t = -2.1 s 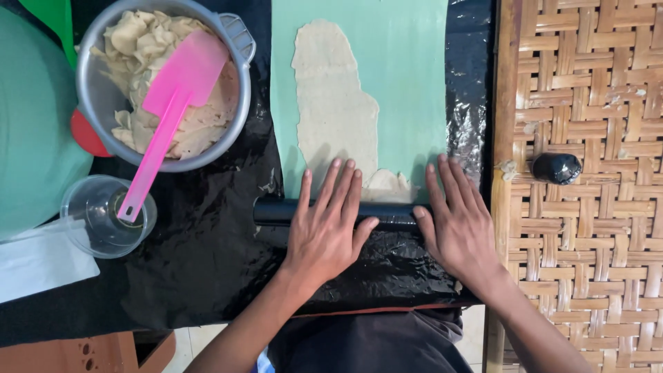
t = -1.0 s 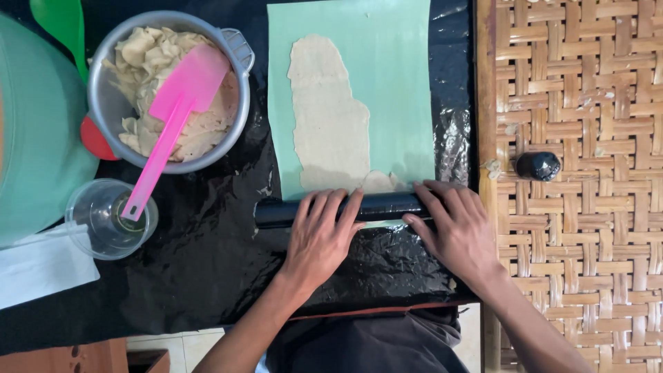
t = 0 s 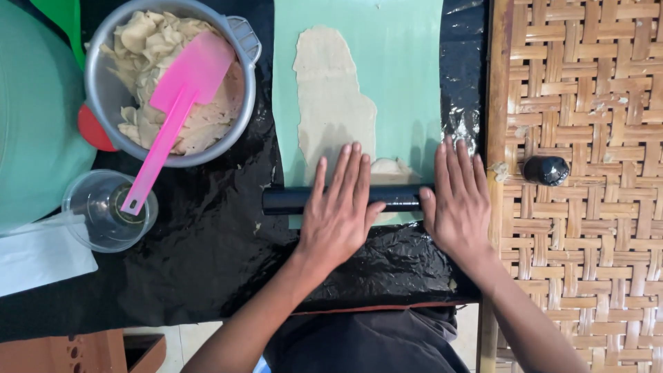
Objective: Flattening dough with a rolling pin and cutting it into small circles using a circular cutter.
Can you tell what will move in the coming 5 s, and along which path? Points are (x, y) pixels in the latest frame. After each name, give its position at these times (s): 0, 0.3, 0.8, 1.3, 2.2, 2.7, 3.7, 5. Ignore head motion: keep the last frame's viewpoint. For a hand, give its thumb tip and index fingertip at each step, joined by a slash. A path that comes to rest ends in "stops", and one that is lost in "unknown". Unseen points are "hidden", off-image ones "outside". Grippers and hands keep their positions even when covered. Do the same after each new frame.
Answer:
black rolling pin: (366, 199) (367, 219) (368, 208) (375, 181) (373, 170) (363, 179) (378, 162) (373, 164)
mint green mat: (357, 106) (357, 106) (357, 106) (357, 106) (361, 126) (362, 137) stops
flattened dough sheet: (336, 121) (336, 121) (336, 121) (336, 121) (352, 151) (366, 167) stops
left hand: (383, 203)/(361, 154) (359, 234)/(371, 201) (366, 221)/(362, 187) (385, 160)/(367, 110) (366, 190)/(369, 151) (364, 198)/(357, 162) (393, 108)/(368, 47) (376, 166)/(359, 117)
right hand: (423, 187)/(444, 145) (417, 232)/(436, 194) (422, 221)/(434, 185) (423, 153)/(437, 113) (418, 107)/(423, 75) (425, 147)/(432, 126) (427, 102)/(447, 60) (422, 167)/(436, 130)

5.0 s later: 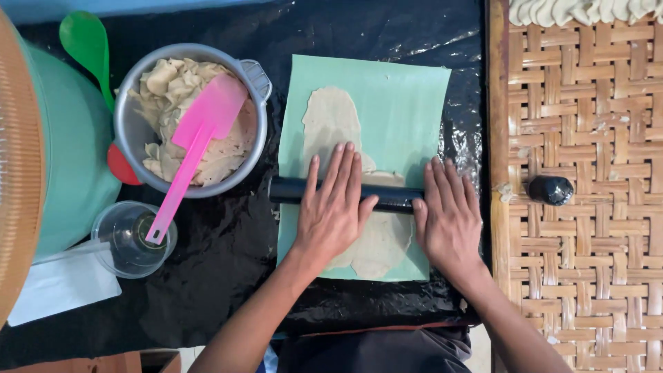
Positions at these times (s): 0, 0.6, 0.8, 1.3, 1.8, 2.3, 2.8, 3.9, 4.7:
black rolling pin: (371, 197) (378, 156) (382, 153) (387, 183) (376, 230) (384, 184) (384, 213) (382, 144) (355, 211)
mint green mat: (360, 169) (360, 169) (365, 175) (365, 202) (363, 199) (363, 199) (363, 199) (362, 194) (364, 188)
flattened dough sheet: (354, 184) (354, 184) (366, 211) (361, 231) (359, 216) (359, 216) (359, 216) (361, 215) (352, 204)
left hand: (373, 199)/(355, 154) (385, 97)/(356, 44) (380, 90)/(361, 56) (372, 203)/(374, 166) (366, 245)/(366, 210) (391, 158)/(369, 107) (361, 228)/(353, 194) (370, 162)/(364, 127) (343, 219)/(319, 178)
right hand: (417, 199)/(429, 164) (427, 102)/(447, 62) (415, 103)/(416, 61) (418, 127)/(400, 93) (413, 238)/(419, 210) (417, 152)/(433, 109) (409, 232)/(413, 204) (423, 69)/(427, 64) (385, 212)/(397, 168)

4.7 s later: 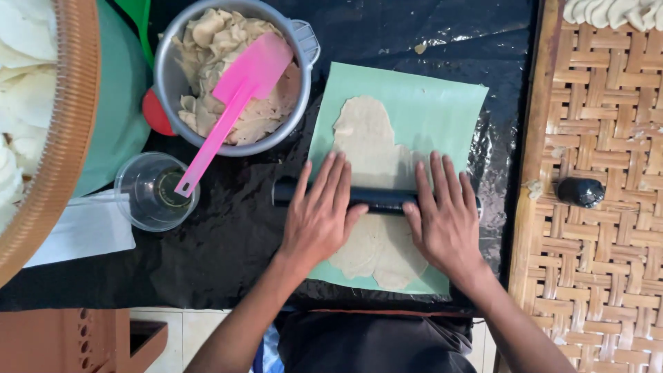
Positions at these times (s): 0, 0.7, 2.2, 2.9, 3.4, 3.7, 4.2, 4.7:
black rolling pin: (377, 200) (380, 196) (390, 142) (316, 127) (300, 130) stops
mint green mat: (387, 178) (381, 195) (407, 224) (414, 232) (426, 210) (407, 204) (399, 200) (399, 200)
flattened dough sheet: (375, 192) (374, 212) (407, 238) (411, 244) (420, 223) (401, 217) (391, 215) (391, 215)
pink spatula: (234, 106) (234, 106) (234, 106) (234, 106) (231, 105) (232, 102) (217, 107) (186, 117)
left hand: (365, 206)/(345, 163) (357, 215)/(353, 180) (371, 103)/(359, 69) (322, 150)/(295, 133) (251, 140)/(229, 124) (231, 121)/(220, 114) (218, 100)/(228, 109) (209, 101)/(213, 112)
right hand: (406, 204)/(423, 162) (430, 107)/(408, 87) (402, 79)/(415, 41) (440, 121)/(442, 112) (448, 92)/(452, 89) (447, 87)/(452, 84) (301, 90)/(321, 40) (298, 81)/(322, 39)

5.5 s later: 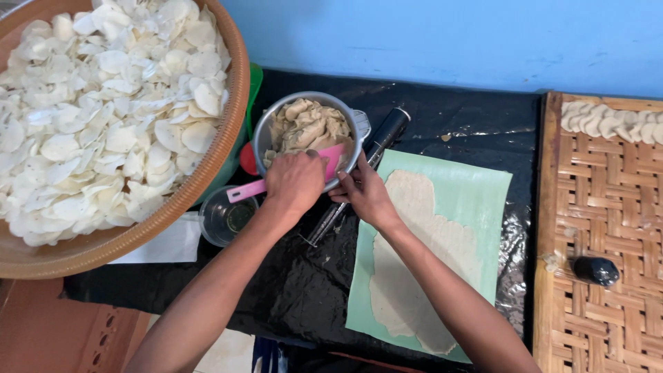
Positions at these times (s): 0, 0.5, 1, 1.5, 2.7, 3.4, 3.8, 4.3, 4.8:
pink spatula: (290, 176) (280, 170) (288, 176) (289, 185) (390, 235) (401, 235) (412, 239) (415, 244) (401, 262)
small lump of dough: hidden hidden hidden hidden (445, 223) (447, 236) (446, 245) stops
left hand: (327, 161)/(311, 172) (315, 154)/(301, 161) (324, 161)/(310, 174) (320, 165)/(310, 177) (400, 235)/(397, 231) (408, 237)/(421, 219) (415, 250)/(439, 228) (410, 249)/(435, 225) (404, 262)/(420, 246)
right hand: (341, 174)/(352, 144) (343, 174)/(353, 145) (344, 176)/(354, 146) (345, 181)/(354, 149) (469, 190)/(475, 182) (468, 191)/(472, 186) stops

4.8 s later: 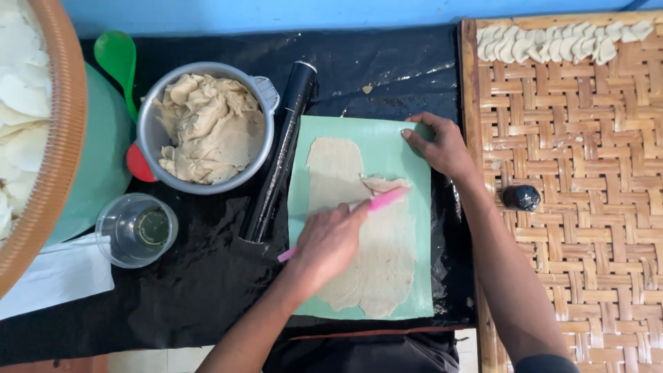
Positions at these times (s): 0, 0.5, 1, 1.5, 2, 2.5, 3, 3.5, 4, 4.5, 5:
black rolling pin: (279, 151) (279, 151) (284, 159) (342, 174) (360, 191) (362, 195) (356, 157) (366, 208) (367, 189) (371, 205) (374, 228)
pink spatula: (347, 221) (213, 174) (200, 169) stops
small lump of dough: (386, 186) (386, 186) (386, 186) (386, 186) (386, 186) (386, 186) (386, 186) (386, 186) (380, 171) stops
left hand: (349, 221)/(364, 199) (222, 175)/(209, 145) (296, 206)/(265, 191) (313, 214)/(298, 184) (328, 211)/(330, 183) (358, 208)/(337, 170) (369, 165)/(354, 136) (364, 223)/(366, 193) (379, 172)/(359, 132) (382, 207)/(356, 164) (350, 246)/(367, 215)
right hand: (405, 133)/(408, 126) (407, 131)/(410, 119) (405, 136)/(405, 123) (427, 119)/(419, 104) (418, 182)/(415, 162) (415, 183)/(413, 156) (415, 107)/(434, 86) (421, 175)/(423, 156) (409, 134)/(433, 101) (421, 170)/(441, 135) (427, 145)/(436, 110)

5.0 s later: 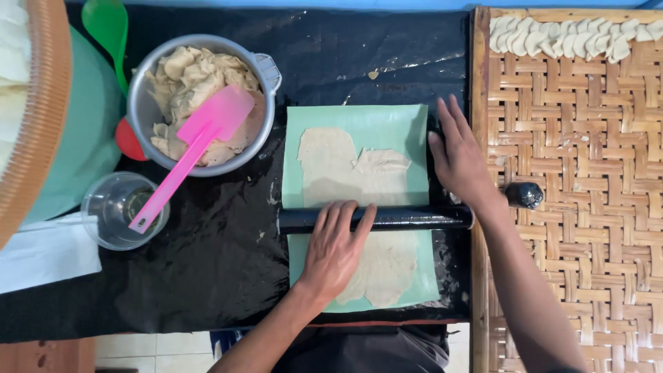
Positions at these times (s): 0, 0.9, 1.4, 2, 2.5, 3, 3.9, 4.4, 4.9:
black rolling pin: (376, 219) (375, 198) (377, 170) (377, 195) (380, 164) (383, 148) (385, 143) (378, 159) (375, 138)
flattened dough sheet: (357, 218) (347, 231) (345, 233) (346, 232) (343, 234) (348, 235) (353, 236) (349, 230) (346, 238)
left hand: (351, 235)/(370, 204) (377, 199)/(357, 160) (382, 126)/(353, 79) (355, 205)/(348, 175) (373, 132)/(351, 85) (382, 142)/(371, 114) (372, 165)/(368, 128) (366, 171)/(352, 130) (379, 144)/(363, 111)
right hand: (433, 136)/(445, 100) (407, 193)/(416, 158) (404, 116)/(424, 86) (404, 192)/(416, 163) (399, 126)/(411, 95) (416, 81)/(422, 72) (429, 112)/(433, 113) (398, 164)/(407, 136) (405, 96)/(410, 87)

